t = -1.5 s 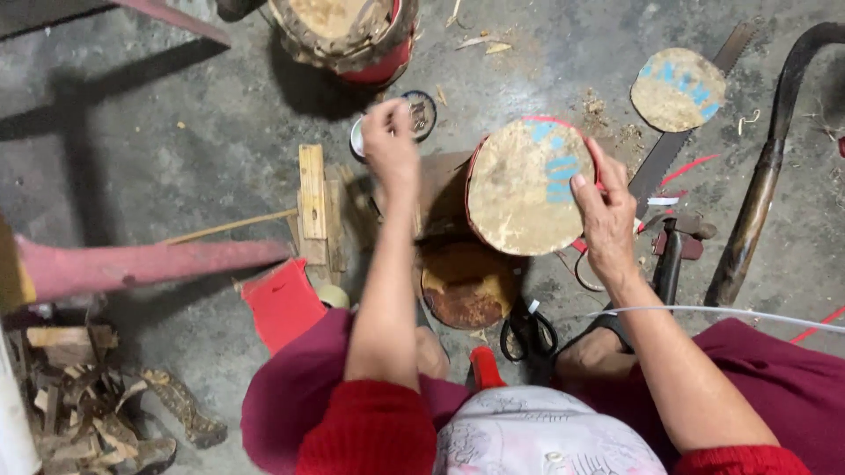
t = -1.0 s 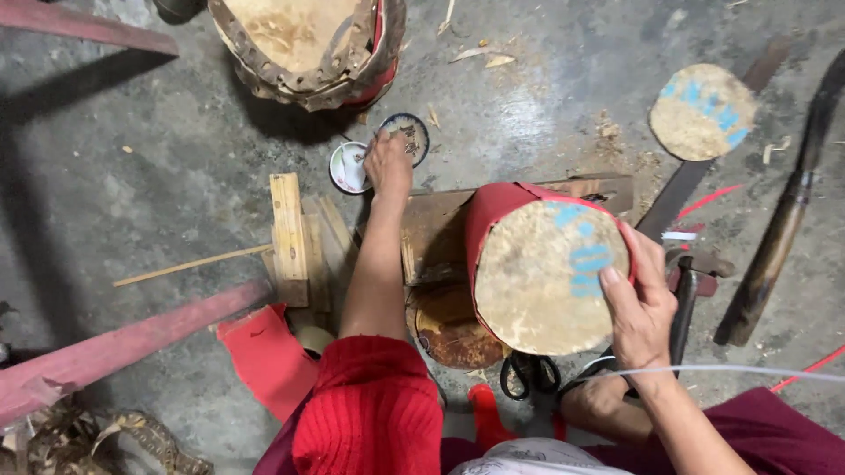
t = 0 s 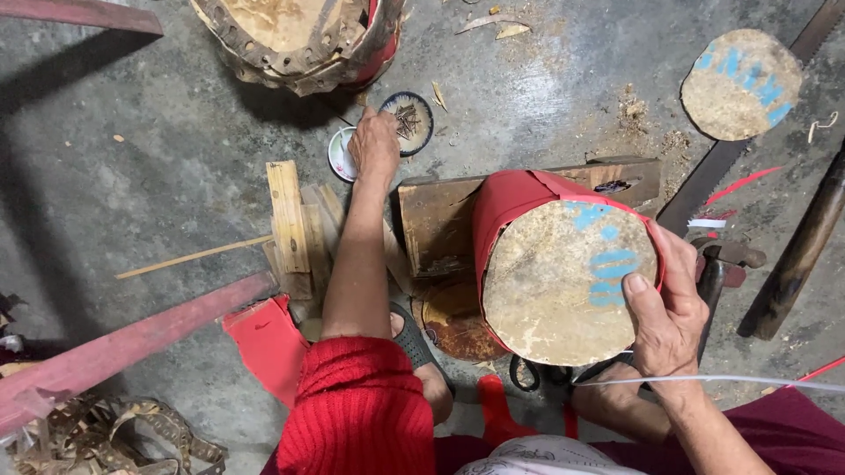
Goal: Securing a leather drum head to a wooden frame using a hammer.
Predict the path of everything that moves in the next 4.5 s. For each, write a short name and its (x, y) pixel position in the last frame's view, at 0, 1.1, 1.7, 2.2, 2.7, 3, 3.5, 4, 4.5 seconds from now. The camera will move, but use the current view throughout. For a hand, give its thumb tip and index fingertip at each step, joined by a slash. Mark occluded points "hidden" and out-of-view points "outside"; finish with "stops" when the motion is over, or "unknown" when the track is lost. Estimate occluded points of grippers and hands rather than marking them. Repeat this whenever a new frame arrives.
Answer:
small red drum with round leather head: (565, 274) (562, 264) (589, 279) (630, 383) (603, 394) (568, 332) (569, 324) stops
small metal nail: hidden hidden (460, 147) (643, 446) (692, 435) (664, 329) (644, 306) (656, 323) (656, 336)
left hand: (389, 124)/(391, 131) (396, 125)/(400, 129) (498, 123)/(491, 118) (657, 452)/(656, 445) (689, 451)/(682, 436) (570, 365)/(568, 317) (578, 376)/(559, 301) (584, 371)/(561, 298) (579, 329)/(528, 255)
right hand: (629, 283)/(645, 229) (624, 268)/(642, 218) (662, 287)/(700, 231) (739, 374)/(758, 317) (704, 417)/(707, 409) (689, 341)/(683, 338) (661, 320)/(654, 318) (667, 336)/(659, 335) (662, 351)/(657, 348)

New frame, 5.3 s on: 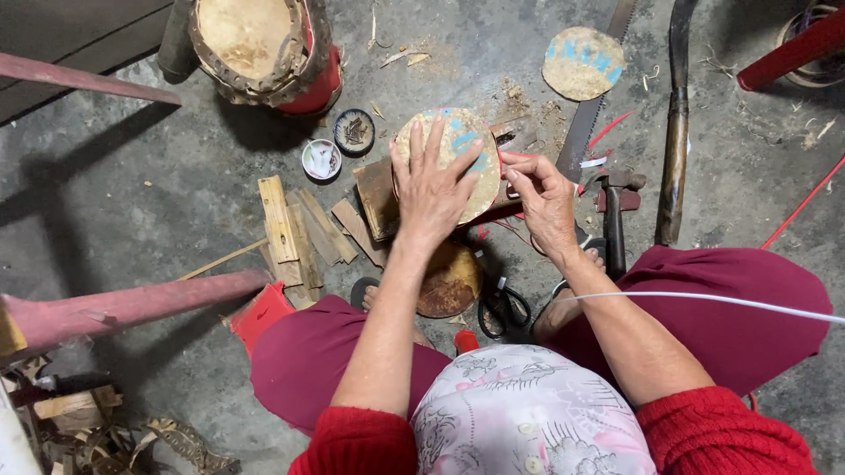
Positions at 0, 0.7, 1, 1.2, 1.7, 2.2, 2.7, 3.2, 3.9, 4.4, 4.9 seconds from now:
claw hammer with black handle: (614, 224) (614, 224) (614, 224) (614, 224) (614, 224) (614, 224) (614, 228) (622, 212) (573, 168) (567, 175) (568, 178)
left hand: (476, 171)/(480, 145) (490, 162)/(483, 147) (491, 161)/(485, 146) (493, 162)/(490, 146) (500, 160)/(496, 156) (500, 157)/(492, 159) (500, 158)/(490, 161) (499, 155)/(490, 153) stops
right hand: (507, 171)/(505, 172) (508, 147)/(508, 147) (499, 143)/(499, 143) (500, 143)/(500, 143) (495, 149)/(498, 151) (642, 120)/(638, 110) (614, 220)/(629, 219) (613, 216)/(626, 219) (565, 186)/(567, 145) (558, 200)/(563, 153) (557, 203)/(563, 158)

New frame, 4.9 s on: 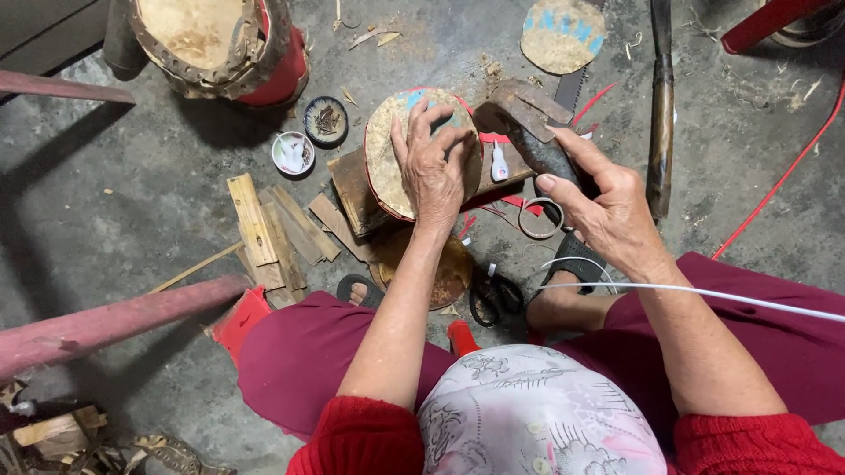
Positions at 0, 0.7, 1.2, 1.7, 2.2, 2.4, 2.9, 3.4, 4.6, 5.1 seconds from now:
claw hammer with black handle: (552, 158) (530, 161) (517, 155) (523, 154) (535, 151) (532, 157) (541, 156) (545, 155) (558, 158) (556, 165)
right hand: (542, 186)/(545, 137) (527, 184)/(525, 131) (526, 179)/(517, 126) (532, 175)/(529, 127) (539, 174)/(538, 126) (537, 180)/(534, 134) (539, 175)/(537, 121) (553, 171)/(551, 121) (563, 161)/(562, 108) (561, 175)/(561, 129)

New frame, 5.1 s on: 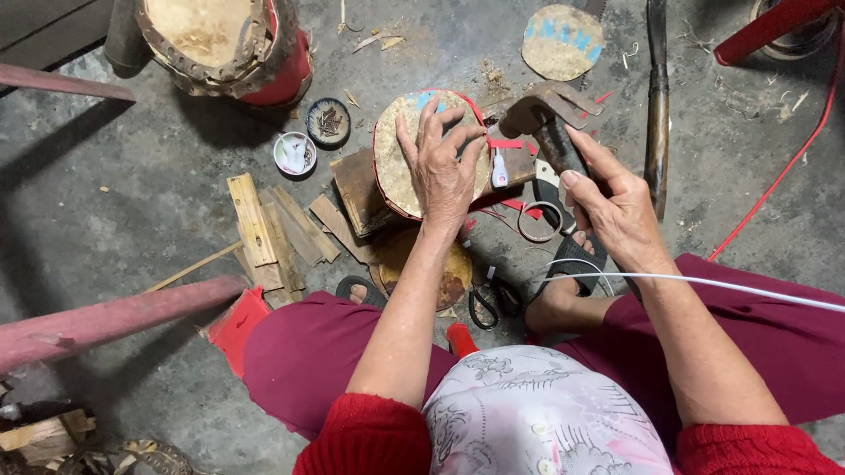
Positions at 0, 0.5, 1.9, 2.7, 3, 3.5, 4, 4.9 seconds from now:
claw hammer with black handle: (570, 165) (547, 165) (564, 159) (548, 164) (580, 151) (577, 166) (577, 193) (566, 160)
left hand: (486, 138)/(484, 133) (488, 137)/(482, 136) (484, 156)/(441, 84) (493, 169)/(444, 90) (498, 174)/(445, 90) (496, 166)/(443, 95) (491, 165)/(486, 135) (485, 141)/(480, 143)
right hand: (568, 178)/(568, 132) (549, 183)/(547, 139) (565, 183)/(567, 140) (550, 183)/(547, 137) (575, 160)/(580, 103) (572, 173)/(586, 149) (577, 199)/(584, 176) (561, 178)/(564, 127)

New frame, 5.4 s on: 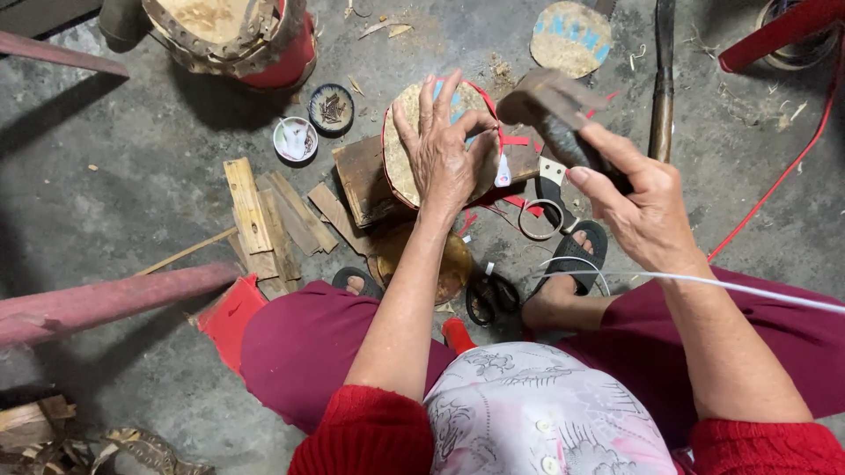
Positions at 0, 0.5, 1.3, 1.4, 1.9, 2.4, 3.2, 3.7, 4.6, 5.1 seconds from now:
claw hammer with black handle: (581, 156) (577, 162) (582, 159) (578, 160) (597, 160) (615, 143) (576, 160) (556, 161) (608, 147) (586, 158)
left hand: (499, 136)/(493, 134) (503, 137)/(495, 137) (485, 166)/(470, 85) (470, 160)/(466, 83) (476, 167)/(465, 85) (504, 148)/(502, 133) (494, 136)/(487, 137) (492, 139)/(482, 140) stops
right hand: (576, 181)/(576, 132) (567, 185)/(565, 136) (576, 184)/(579, 139) (574, 187)/(577, 143) (582, 177)/(589, 121) (601, 148)/(615, 104) (576, 181)/(580, 136) (557, 186)/(553, 141) (595, 155)/(609, 115) (577, 171)/(587, 127)

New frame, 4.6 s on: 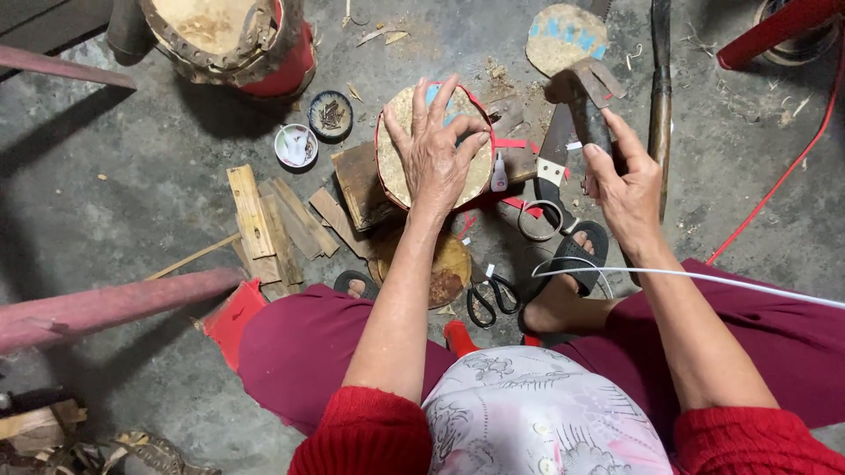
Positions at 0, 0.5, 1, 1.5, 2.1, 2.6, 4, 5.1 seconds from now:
claw hammer with black handle: (602, 145) (580, 156) (558, 158) (567, 156) (558, 158) (560, 158) (573, 152) (599, 160)
left hand: (491, 137)/(482, 140) (488, 141)/(478, 145) (491, 137)/(480, 140) (496, 140)/(482, 143) (499, 138)/(484, 142) (483, 140)/(482, 135) (488, 140)/(482, 140) (500, 157)/(461, 94)
right hand: (589, 153)/(602, 113) (572, 170)/(581, 125) (558, 181)/(554, 135) (564, 179)/(562, 130) (558, 188)/(552, 139) (565, 184)/(563, 140) (573, 172)/(571, 123) (584, 172)/(603, 136)

